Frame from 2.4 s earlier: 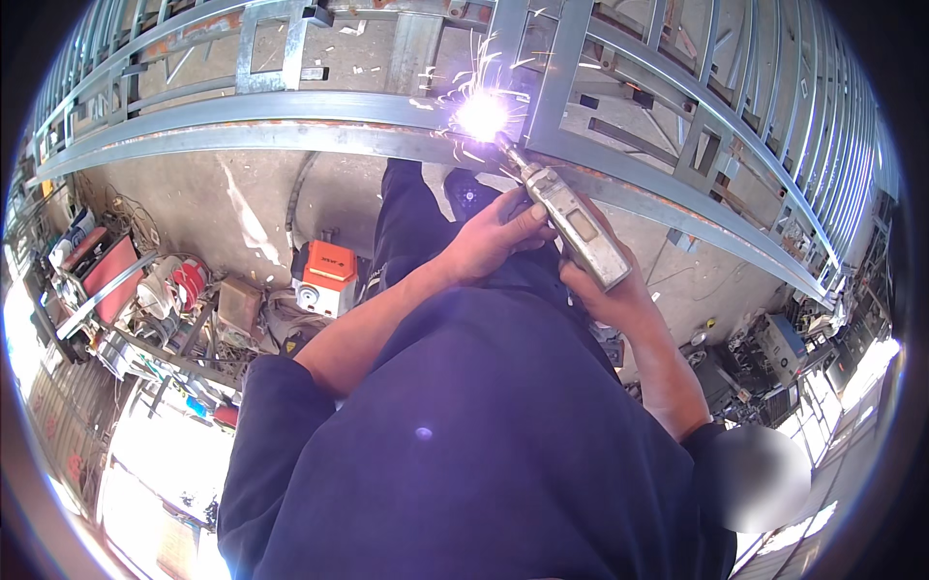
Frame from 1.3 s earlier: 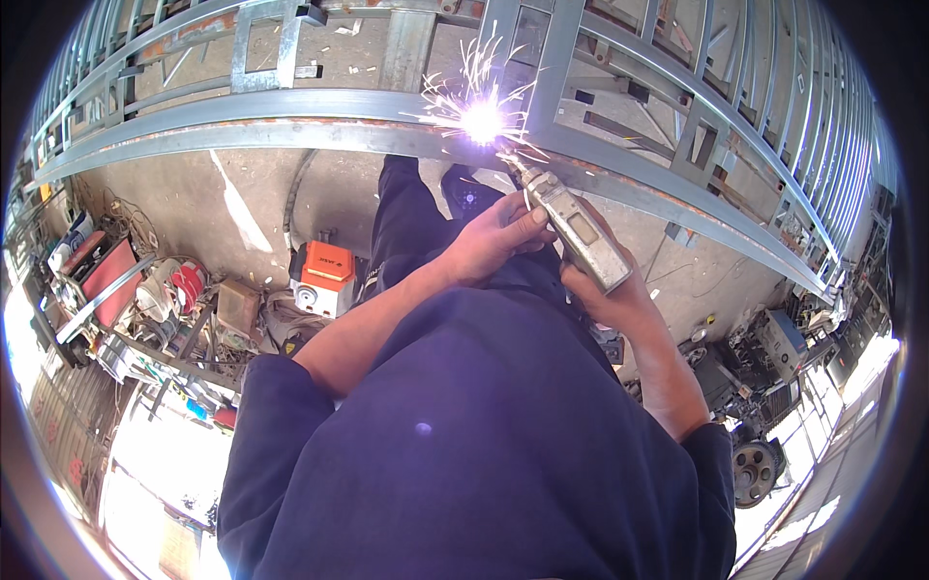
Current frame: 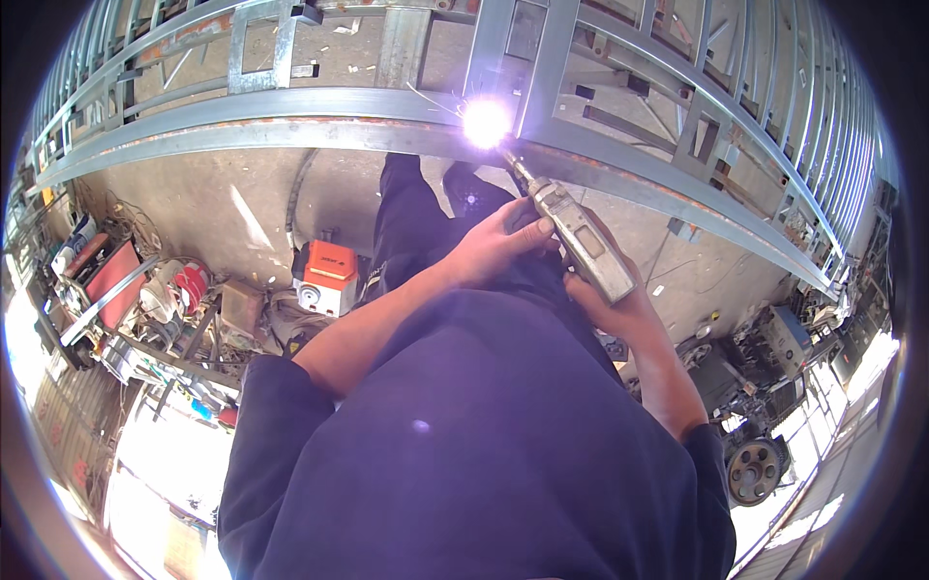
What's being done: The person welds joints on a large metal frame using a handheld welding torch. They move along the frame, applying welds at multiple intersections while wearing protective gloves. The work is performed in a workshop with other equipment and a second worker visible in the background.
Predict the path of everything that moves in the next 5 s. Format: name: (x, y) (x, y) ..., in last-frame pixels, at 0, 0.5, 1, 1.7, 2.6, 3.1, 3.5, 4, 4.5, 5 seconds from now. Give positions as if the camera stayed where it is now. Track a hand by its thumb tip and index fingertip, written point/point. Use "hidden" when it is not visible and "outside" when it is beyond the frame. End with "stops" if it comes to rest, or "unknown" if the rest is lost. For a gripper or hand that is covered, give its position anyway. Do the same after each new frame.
handheld welding torch with red-taped grip: (582, 239) (568, 254) (564, 267) (553, 246) (708, 331) (764, 369) (750, 328) (750, 321) (754, 311) (783, 283)
black-sleeved torch cable: hidden hidden hidden hidden hidden (597, 329) (623, 301) (639, 296) (657, 295) (692, 296)
small dark piece: hidden hidden hidden hidden hidden (537, 107) (523, 109) (511, 112) (512, 108) (552, 77)
left hand: (549, 218)/(546, 205) (541, 223)/(544, 207) (541, 228)/(537, 212) (520, 203)/(529, 193) (528, 226)/(543, 195) (525, 119)/(523, 95) (516, 122)/(512, 98) (504, 122)/(504, 101) (508, 122)/(508, 102) (569, 116)/(567, 98)
right hand: (576, 282)/(577, 215) (552, 288)/(566, 218) (540, 292)/(565, 230) (532, 275)/(564, 209) unknown

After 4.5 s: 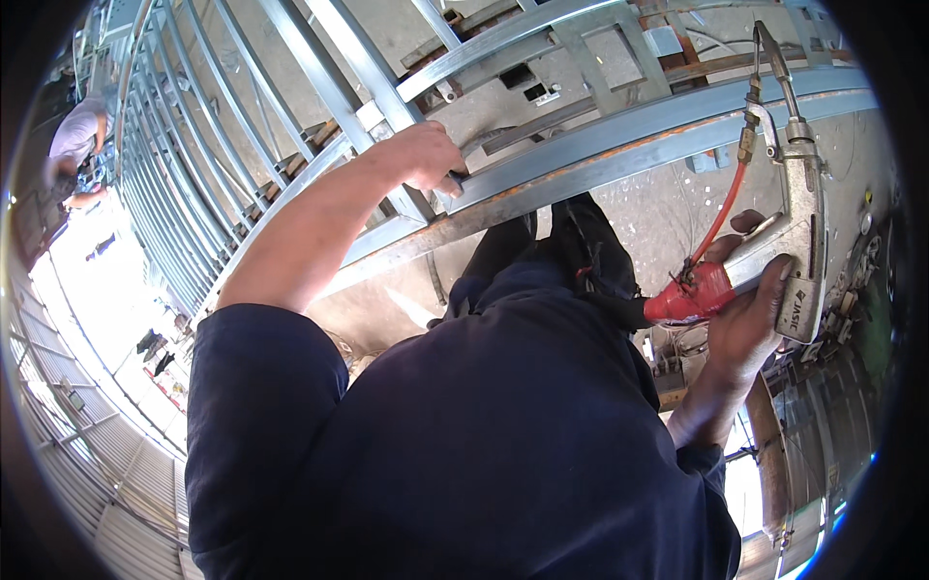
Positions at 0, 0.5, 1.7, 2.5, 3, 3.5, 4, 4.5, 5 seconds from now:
handheld welding torch with red-taped grip: (788, 239) (782, 184) (512, 116) (493, 93) (487, 95) stops
black-sleeved torch cable: (607, 293) (603, 293) (524, 477) (493, 524) (491, 529) (503, 529) (506, 534) (509, 541) (511, 544)
small dark piece: (457, 178) (433, 155) hidden hidden hidden hidden hidden hidden hidden
left hand: (455, 195)/(457, 172) (467, 172)/(465, 152) (438, 395)/(435, 390) (377, 403)/(379, 388) (375, 392)/(376, 380) (378, 387)/(379, 378) (377, 385)/(380, 375) (378, 383)/(379, 372) (387, 381)/(382, 371)
right hand: (789, 259)/(768, 214) (776, 217)/(751, 158) (503, 97)/(506, 128) (478, 81)/(494, 110) (475, 83)/(493, 110) (477, 81)/(488, 115) stops

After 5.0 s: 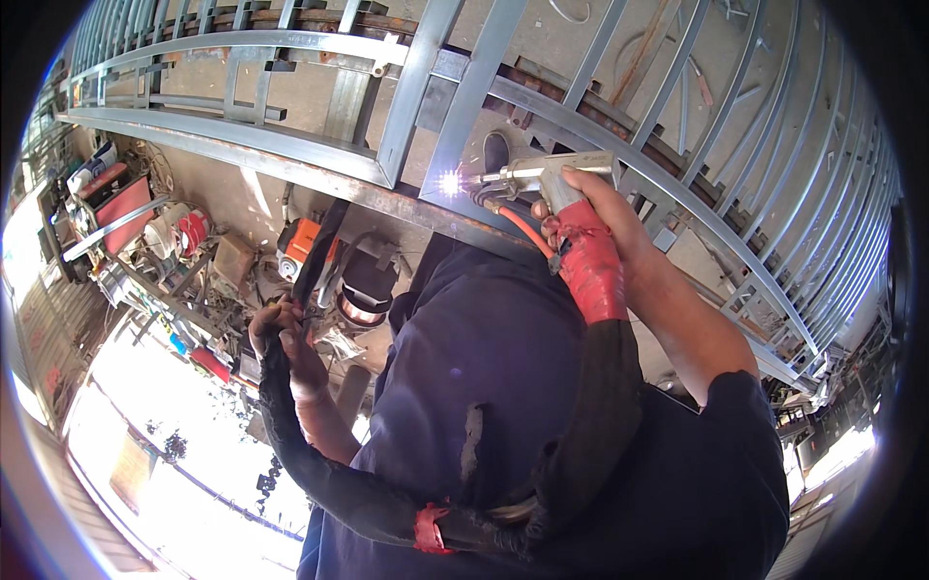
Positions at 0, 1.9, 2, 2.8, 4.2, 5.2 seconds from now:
handheld welding torch with red-taped grip: (560, 174) (603, 420) (594, 417) (371, 273) (364, 269) (364, 264)
black-sleeved torch cable: (433, 528) (333, 370) (332, 367) hidden (353, 232) (354, 231)
left hand: (285, 328)/(274, 308) (342, 265)/(369, 269) (343, 269)/(369, 275) (300, 311)/(325, 304) (291, 294)/(317, 292) (292, 296)/(326, 294)
right hand: (568, 169)/(542, 182) (601, 438)/(590, 388) (592, 438)/(583, 388) (332, 270)/(391, 271) (326, 253)/(376, 256) (324, 252)/(382, 259)

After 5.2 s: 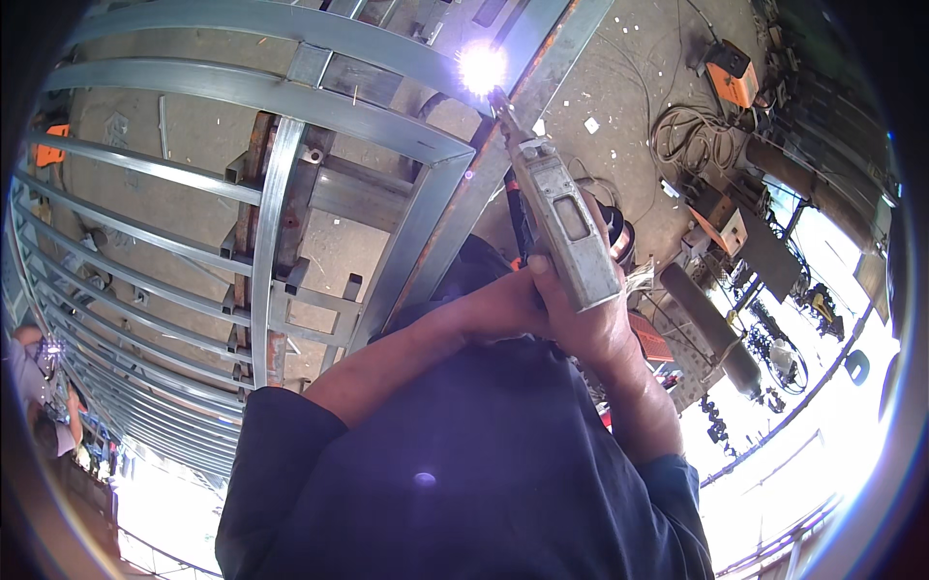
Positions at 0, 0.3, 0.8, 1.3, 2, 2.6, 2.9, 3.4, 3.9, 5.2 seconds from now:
handheld welding torch with red-taped grip: (566, 220) (568, 221) (571, 227) (570, 234) (573, 244) (575, 251) (578, 247) (583, 249) (583, 251) (582, 261)
black-sleeved torch cable: (518, 220) (516, 222) (515, 224) (516, 228) (516, 232) (516, 234) (516, 235) stops
left hand: (574, 331)/(588, 285) (575, 334)/(590, 286) (577, 337)/(590, 296) (576, 342)/(594, 291) (573, 346)/(592, 302) (575, 349)/(595, 303) (581, 347)/(596, 301) (581, 355)/(601, 317) (578, 358)/(598, 321) (576, 363)/(601, 319)
right hand: (533, 270)/(566, 193) (533, 273)/(562, 198) (536, 273)/(566, 199) (536, 281)/(567, 205) (537, 288)/(569, 215) (537, 292)/(568, 218) (548, 284)/(553, 257) (546, 292)/(579, 223) (544, 297)/(571, 240) (552, 297)/(556, 276)

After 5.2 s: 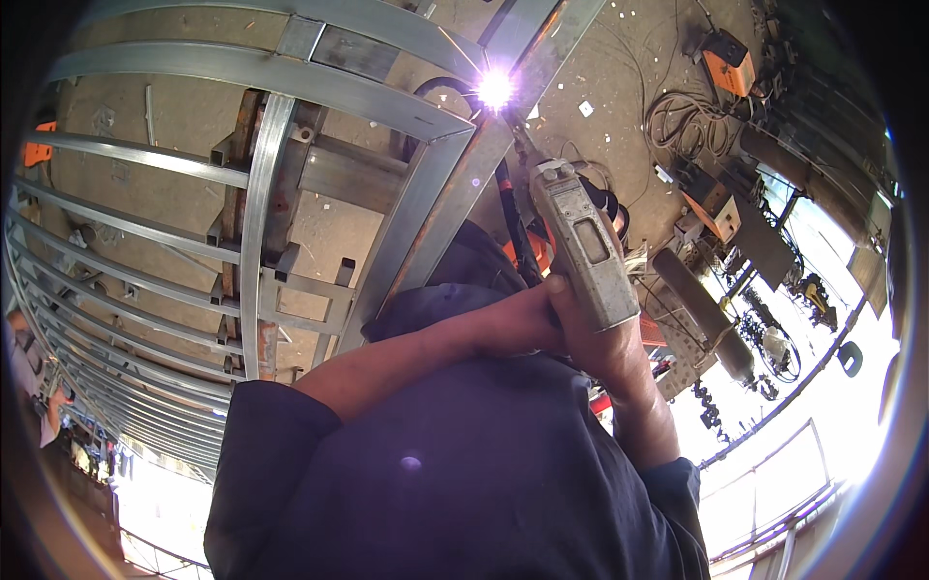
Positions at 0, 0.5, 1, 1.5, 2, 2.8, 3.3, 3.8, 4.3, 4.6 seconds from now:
handheld welding torch with red-taped grip: (585, 242) (583, 245) (642, 243) (718, 115) outside outside outside outside outside outside
black-sleeved torch cable: (514, 222) (514, 224) (526, 224) (652, 238) (704, 84) hidden hidden hidden hidden hidden
small dark piece: hidden hidden hidden (574, 220) (327, 23) (211, 24) hidden hidden hidden hidden
left hand: (579, 348)/(603, 303) (579, 348)/(599, 312) (610, 345)/(630, 266) (611, 240)/(596, 177) outside outside/(227, 15) (433, 234)/(437, 247) (438, 237)/(445, 241) stops
right hand: (556, 279)/(559, 258) (556, 278)/(562, 249) (588, 298)/(618, 221) (687, 183)/(689, 128) (583, 10)/outside outside outside outside outside (545, 2)/outside

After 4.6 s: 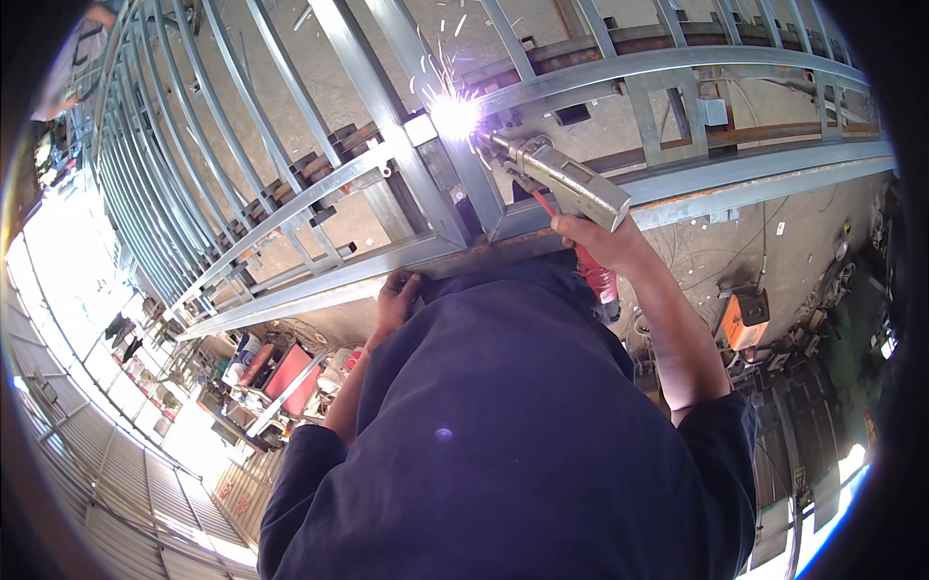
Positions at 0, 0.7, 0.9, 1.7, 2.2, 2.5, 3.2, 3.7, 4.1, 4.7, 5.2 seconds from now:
handheld welding torch with red-taped grip: (570, 180) (640, 231) (652, 297) hidden hidden outside outside outside outside (622, 1) (631, 2)
black-sleeved torch cable: hidden (581, 308) (556, 334) (772, 295) (850, 270) (842, 224) (785, 99) (778, 90) (778, 88) (781, 93) (784, 98)
small dark piece: hidden hidden hidden (570, 265) (610, 211) (527, 122) (485, 14) stops
left hand: (417, 276)/(417, 279) (421, 266)/(422, 267) (425, 267)/(425, 265) (586, 257)/(576, 248) (630, 203)/(611, 188) (544, 108)/(527, 99) (508, 19)/(484, 13) (509, 16)/(483, 9) (509, 18)/(483, 10) stops
right hand: (555, 222)/(552, 193) (604, 263)/(608, 238) (610, 332)/(628, 276) unknown

